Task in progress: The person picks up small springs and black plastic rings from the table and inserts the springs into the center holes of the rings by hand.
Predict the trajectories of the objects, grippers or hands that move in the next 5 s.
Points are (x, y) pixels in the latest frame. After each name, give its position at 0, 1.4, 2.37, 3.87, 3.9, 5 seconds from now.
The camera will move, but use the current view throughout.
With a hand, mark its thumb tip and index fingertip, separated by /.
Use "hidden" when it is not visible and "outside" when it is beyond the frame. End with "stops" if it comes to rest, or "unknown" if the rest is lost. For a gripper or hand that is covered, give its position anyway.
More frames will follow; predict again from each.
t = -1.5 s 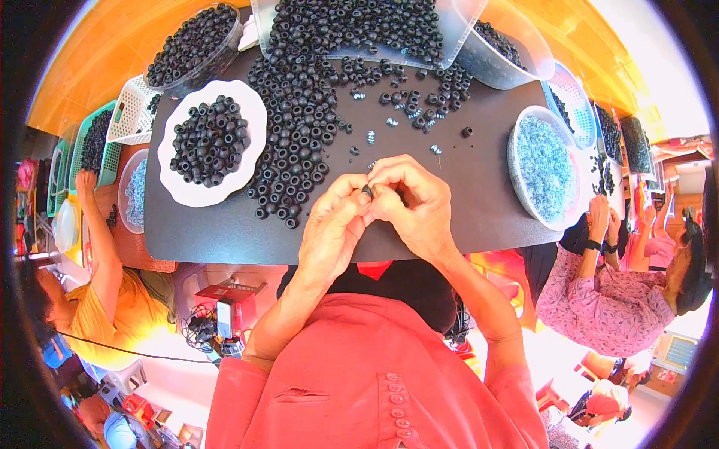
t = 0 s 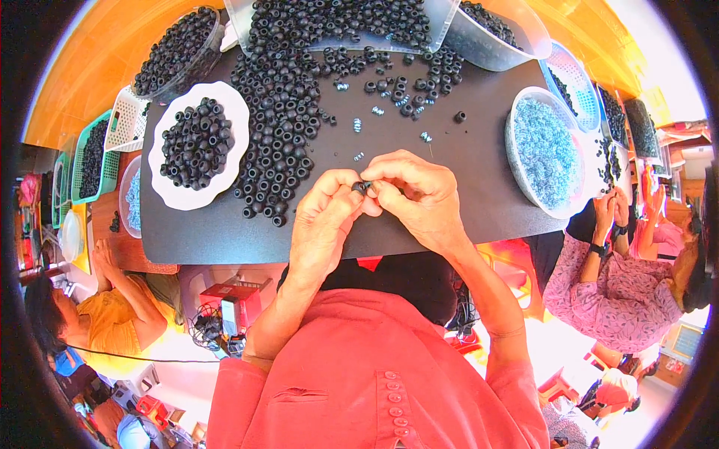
black plastic ring: (359, 187) (358, 185) (452, 92) hidden hidden hidden
left hand: (354, 193)/(362, 181) (349, 190)/(363, 179) (335, 185)/(360, 181) (347, 186)/(366, 183) (349, 187)/(366, 182) (363, 194)/(368, 183)
right hand: (377, 186)/(367, 173) (363, 199)/(359, 171) (435, 109)/(442, 87) (396, 124)/(388, 107) (394, 126)/(386, 108) (419, 129)/(415, 112)

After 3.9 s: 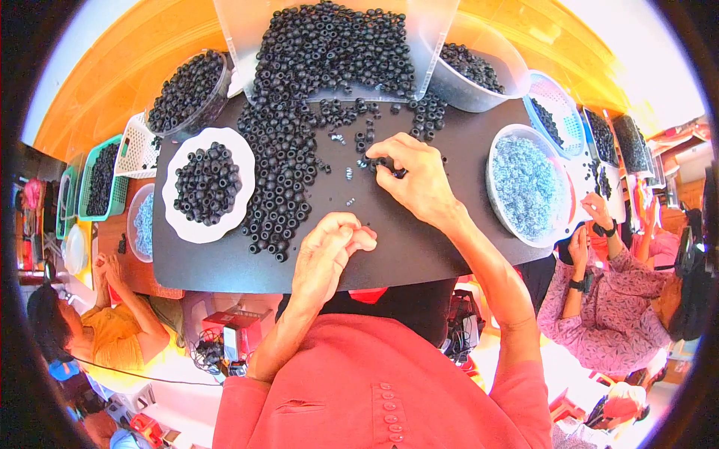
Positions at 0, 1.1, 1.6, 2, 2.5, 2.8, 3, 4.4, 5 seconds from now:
small light blue spring: hidden (390, 170) (378, 185) hidden hidden hidden hidden hidden hidden
left hand: (342, 228)/(357, 223) (354, 235)/(358, 224) (351, 224)/(355, 214) (357, 226)/(359, 216) (361, 232)/(367, 223) (353, 232)/(358, 222) (350, 230)/(355, 220) (350, 229)/(357, 213) (344, 226)/(359, 214)
right hand: (382, 172)/(374, 156) (404, 174)/(399, 160) (388, 187)/(383, 180) (369, 227)/(362, 219) (358, 194)/(357, 191) (335, 168)/(333, 161) (344, 171)/(340, 165) (367, 231)/(360, 216) (359, 232)/(356, 212)

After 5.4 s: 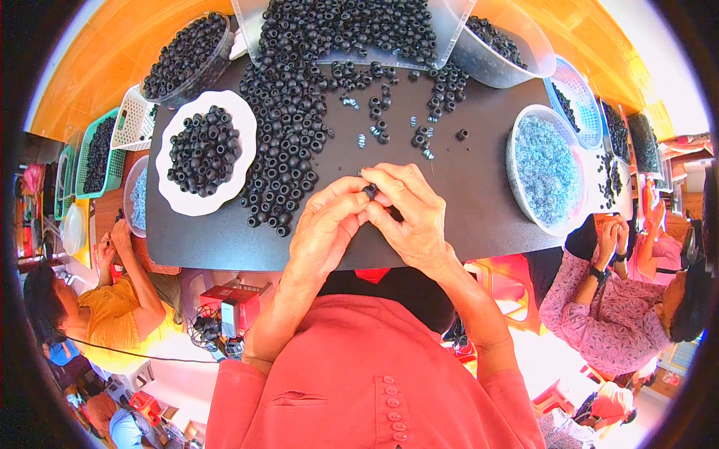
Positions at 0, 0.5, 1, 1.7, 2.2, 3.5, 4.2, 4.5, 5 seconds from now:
left hand: (352, 196)/(370, 185) (350, 195)/(368, 199) (344, 196)/(368, 200) (339, 195)/(373, 207) (338, 192)/(374, 207) (342, 194)/(374, 206) (342, 185)/(351, 178) (348, 192)/(352, 185) (348, 206)/(356, 191)
right hand: (369, 205)/(369, 174) (367, 207)/(367, 179) (364, 213)/(366, 185) (408, 96)/(398, 86) (400, 112)/(395, 106) (385, 123)/(378, 111) (367, 198)/(367, 181) (366, 203)/(368, 186) (416, 112)/(410, 102)

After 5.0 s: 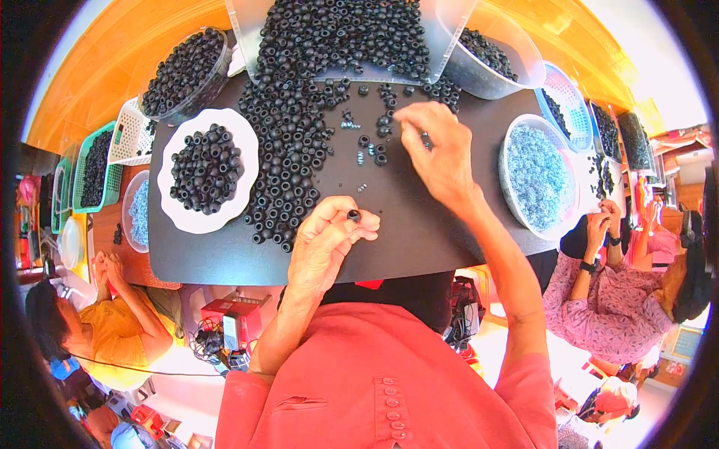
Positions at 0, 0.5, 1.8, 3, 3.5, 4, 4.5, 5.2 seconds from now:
small light blue spring: (346, 125) (346, 125) (363, 211) (366, 192) (375, 201) (358, 208) hidden hidden
right hand: (410, 127)/(404, 117) (359, 127)/(361, 121) (370, 217)/(361, 205) (379, 194)/(378, 188) (378, 196)/(379, 191) (367, 210)/(358, 200) (371, 211)/(365, 202) (366, 228)/(357, 203)

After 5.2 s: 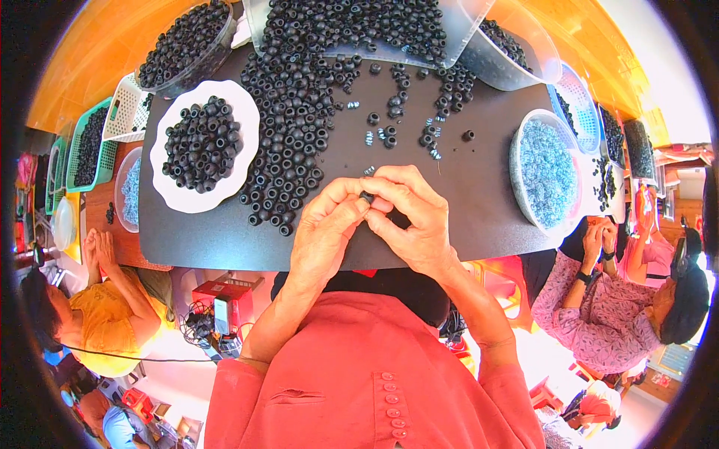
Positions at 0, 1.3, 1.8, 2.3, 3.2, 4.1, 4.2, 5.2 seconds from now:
black plastic ring: (367, 196) (379, 210) (389, 223) (388, 214) (387, 197) (390, 196) (390, 196) hidden
left hand: (359, 200)/(373, 187) (374, 215)/(374, 205) (379, 222)/(393, 220) (386, 226)/(393, 223) (376, 202)/(387, 193) (377, 198)/(394, 200) (378, 199)/(395, 201) (357, 192)/(383, 195)
right hand: (371, 213)/(364, 186) (392, 213)/(389, 201) (396, 219)/(410, 217) (391, 230)/(399, 229) (384, 208)/(388, 175) (387, 207)/(392, 181) (386, 207)/(392, 182) (508, 43)/(515, 31)

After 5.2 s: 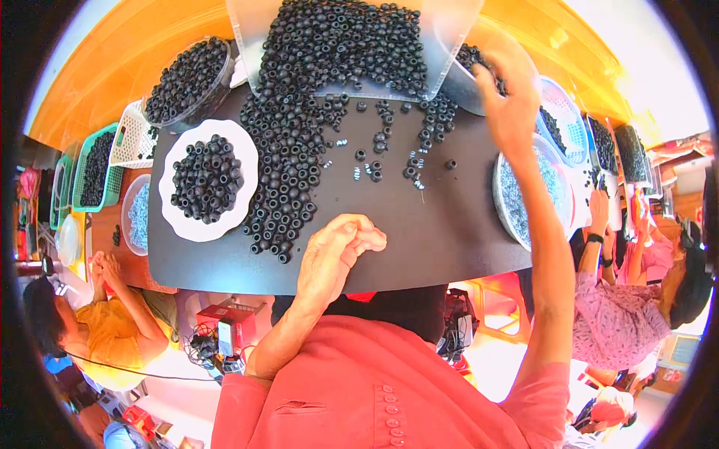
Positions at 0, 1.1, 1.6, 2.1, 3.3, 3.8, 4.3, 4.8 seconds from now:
black plastic ring: hidden hidden hidden hidden (369, 136) (363, 160) (377, 211) (379, 213)
left hand: (346, 224)/(370, 226) (355, 230)/(377, 232) (355, 230)/(375, 232) (351, 232)/(366, 241) (362, 141)/(374, 133) (353, 160)/(363, 153) (373, 217)/(376, 204) (377, 221)/(378, 210)
right hand: (480, 71)/(486, 58) (337, 178)/(330, 169) (361, 169)/(351, 161) (349, 204)/(347, 194) (385, 221)/(383, 213) (391, 218)/(386, 212) (392, 217)/(393, 208) (389, 218)/(386, 209)

